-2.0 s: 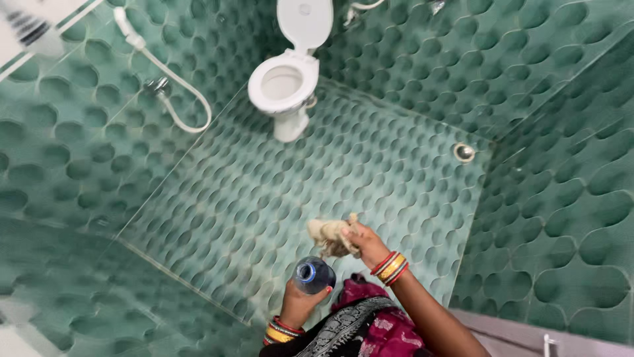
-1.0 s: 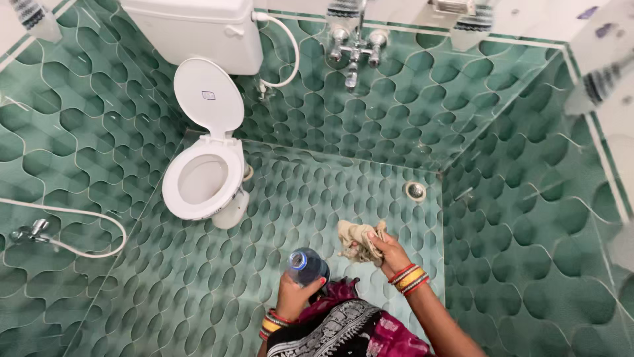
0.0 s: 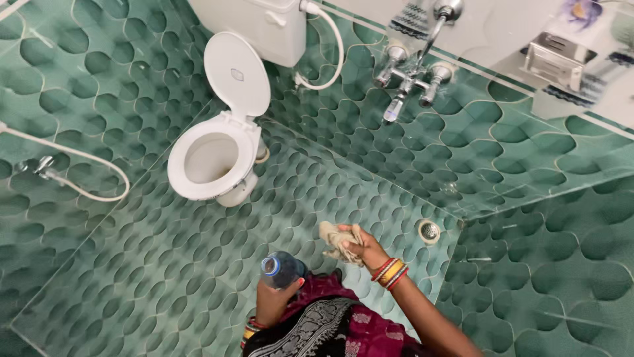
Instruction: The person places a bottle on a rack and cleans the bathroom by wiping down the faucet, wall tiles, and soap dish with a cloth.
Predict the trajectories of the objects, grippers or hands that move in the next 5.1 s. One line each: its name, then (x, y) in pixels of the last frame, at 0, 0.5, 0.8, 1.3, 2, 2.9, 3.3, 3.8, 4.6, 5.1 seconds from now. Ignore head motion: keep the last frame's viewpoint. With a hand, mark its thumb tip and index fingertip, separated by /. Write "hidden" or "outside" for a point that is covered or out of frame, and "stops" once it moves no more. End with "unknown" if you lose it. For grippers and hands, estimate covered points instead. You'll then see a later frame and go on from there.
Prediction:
blue plastic bottle: (281, 271) (257, 288) (239, 328) outside (214, 298) (338, 259) (385, 249) (403, 225) (451, 216) (506, 219)
beige cleaning cloth: (340, 243) (301, 255) (286, 281) (266, 287) (259, 256) (389, 238) (427, 246) (431, 241) (476, 226) (529, 225)
left hand: (301, 282)/(292, 268) (272, 301)/(253, 276) (254, 338)/(227, 323) outside (220, 320)/(192, 282) (342, 276)/(342, 234) (386, 267)/(393, 230) (396, 236)/(417, 206) (446, 220)/(462, 200) (504, 224)/(516, 204)
right hand: (345, 242)/(339, 229) (305, 246)/(297, 246) (284, 259)/(279, 265) (261, 265)/(257, 275) (272, 239)/(258, 242) (390, 232)/(393, 224) (445, 245)/(437, 236) (446, 244)/(439, 232) (489, 227)/(482, 216) (542, 227)/(532, 217)

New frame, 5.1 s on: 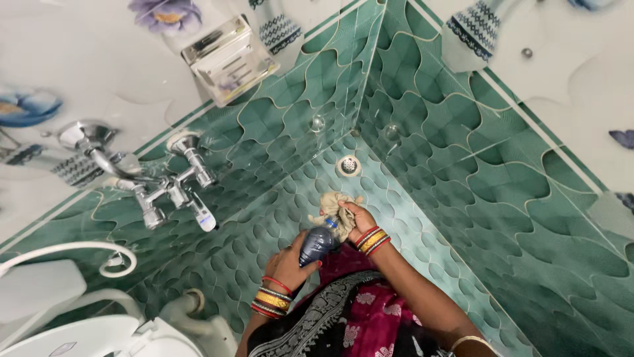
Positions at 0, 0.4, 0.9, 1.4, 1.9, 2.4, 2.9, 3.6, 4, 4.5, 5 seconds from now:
blue plastic bottle: (317, 244) (319, 237) (317, 232) (316, 216) (199, 152) (171, 54) (200, 23) (230, 22) stops
beige cleaning cloth: (335, 212) (337, 207) (336, 204) (339, 190) (356, 189) (368, 206) (362, 208) (205, 286) (152, 301) (139, 205) (129, 207)
left hand: (318, 265)/(304, 229) (322, 256)/(307, 222) (319, 253)/(303, 216) (319, 233)/(302, 200) (234, 167)/(167, 140) (197, 72)/(127, 40) (236, 60)/(161, 25) (184, 283)/(200, 264) (153, 288)/(172, 267) (101, 243)/(137, 218) (130, 222)/(153, 207)
right hand: (341, 202)/(328, 200) (341, 198)/(330, 197) (340, 194)/(329, 193) (337, 188)/(331, 181) (360, 183)/(357, 178) (371, 202)/(369, 199) (363, 204)/(360, 200) (204, 296)/(202, 286) (140, 326)/(140, 302) (131, 232)/(110, 217) (125, 241)/(107, 233)

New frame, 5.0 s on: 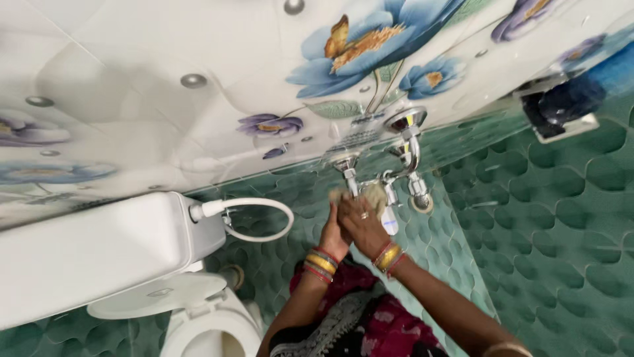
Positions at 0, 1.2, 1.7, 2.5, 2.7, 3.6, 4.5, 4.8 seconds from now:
beige cleaning cloth: (371, 198) (349, 215) (362, 209) (393, 181) (407, 176) (452, 109) (420, 145) (422, 158)
left hand: (332, 204)/(352, 198) (334, 188)/(343, 182) (321, 174)/(348, 181) (387, 179)/(385, 154) (386, 158)/(405, 151) (375, 127)/(409, 118) (461, 196)/(436, 167) (451, 187)/(428, 164)
right hand: (349, 225)/(338, 211) (361, 209)/(359, 199) (336, 203)/(338, 186) (409, 170)/(403, 162) (406, 172)/(419, 156) (437, 135)/(435, 118) (414, 160)/(425, 140) (418, 166)/(424, 162)

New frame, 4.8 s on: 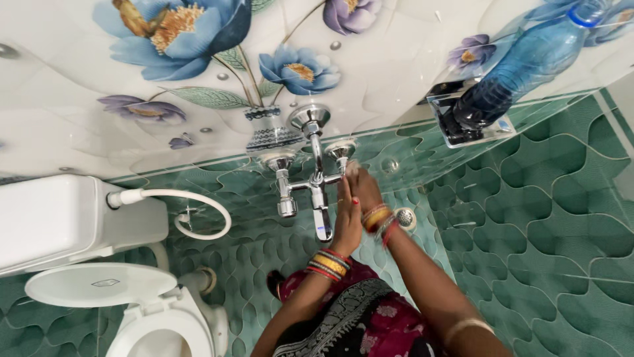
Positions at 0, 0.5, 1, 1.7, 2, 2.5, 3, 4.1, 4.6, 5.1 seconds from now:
beige cleaning cloth: (352, 171) (343, 171) (332, 171) (343, 169) (349, 168) (355, 166) (350, 186) (317, 227) (321, 221) (318, 234)
left hand: (356, 199)/(343, 177) (370, 207)/(344, 186) (332, 193)/(348, 183) (380, 200)/(356, 176) (352, 200)/(336, 176) (374, 200)/(353, 174) (331, 232)/(327, 214) (307, 215)/(309, 203) (309, 222)/(304, 207) (309, 237)/(314, 227)
right hand: (346, 179)/(356, 175) (350, 162)/(341, 171) (341, 191)/(336, 186) (352, 169)/(343, 172) (354, 185)/(352, 168) (359, 177)/(358, 170) (349, 213)/(344, 198) (319, 243)/(312, 219) (313, 219)/(315, 223) (314, 258)/(317, 231)

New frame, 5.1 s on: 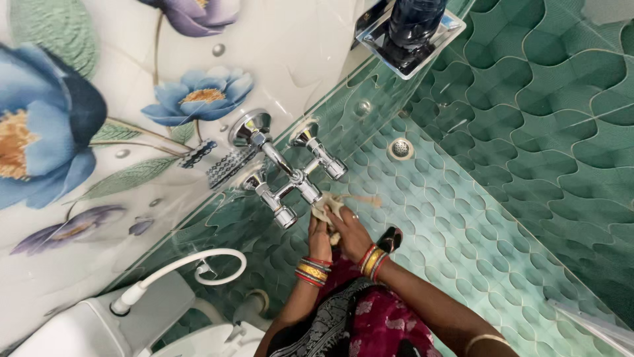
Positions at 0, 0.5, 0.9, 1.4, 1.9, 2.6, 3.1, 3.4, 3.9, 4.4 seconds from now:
beige cleaning cloth: (329, 208) (333, 212) (336, 214) (329, 212) (322, 209) (254, 204) (254, 190) (268, 226) (271, 222) (296, 218)
left hand: (323, 215)/(324, 203) (324, 209)/(324, 200) (312, 217)/(331, 209) (337, 223)/(322, 204) (288, 213)/(301, 205) (224, 233)/(248, 208) (193, 234)/(219, 206) (242, 226)/(269, 221) (255, 231)/(263, 213) (291, 240)/(275, 211)
right hand: (338, 231)/(327, 206) (323, 199)/(324, 202) (336, 236)/(331, 218) (351, 206)/(343, 203) (312, 230)/(305, 218) (254, 236)/(255, 200) (236, 206)/(254, 183) (270, 266)/(269, 256) (280, 256)/(271, 237) (297, 222)/(292, 209)

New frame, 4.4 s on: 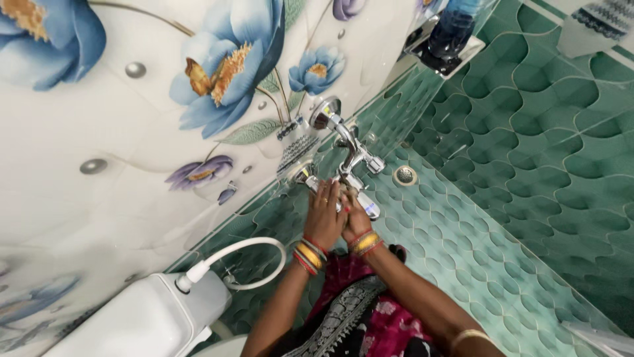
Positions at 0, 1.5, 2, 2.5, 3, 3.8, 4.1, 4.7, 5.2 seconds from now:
beige cleaning cloth: (343, 196) hidden (346, 125) (365, 14) (222, 86) (267, 18) (281, 141) (256, 126) (288, 162)
left hand: (349, 205)/(335, 180) (356, 139)/(334, 131) (320, 141)/(338, 122) (334, 109)/(307, 98) (281, 111)/(221, 95) (250, 150)/(198, 128) (231, 161)/(183, 148) (216, 168)/(194, 161) (269, 168)/(260, 155)
right hand: (344, 200)/(339, 189) (358, 139)/(349, 130) (342, 139)/(331, 125) (365, 15)/outside (256, 83)/(238, 94) (243, 68)/(262, 10) (254, 133)/(280, 120) (244, 132)/(273, 109) (308, 148)/(289, 139)

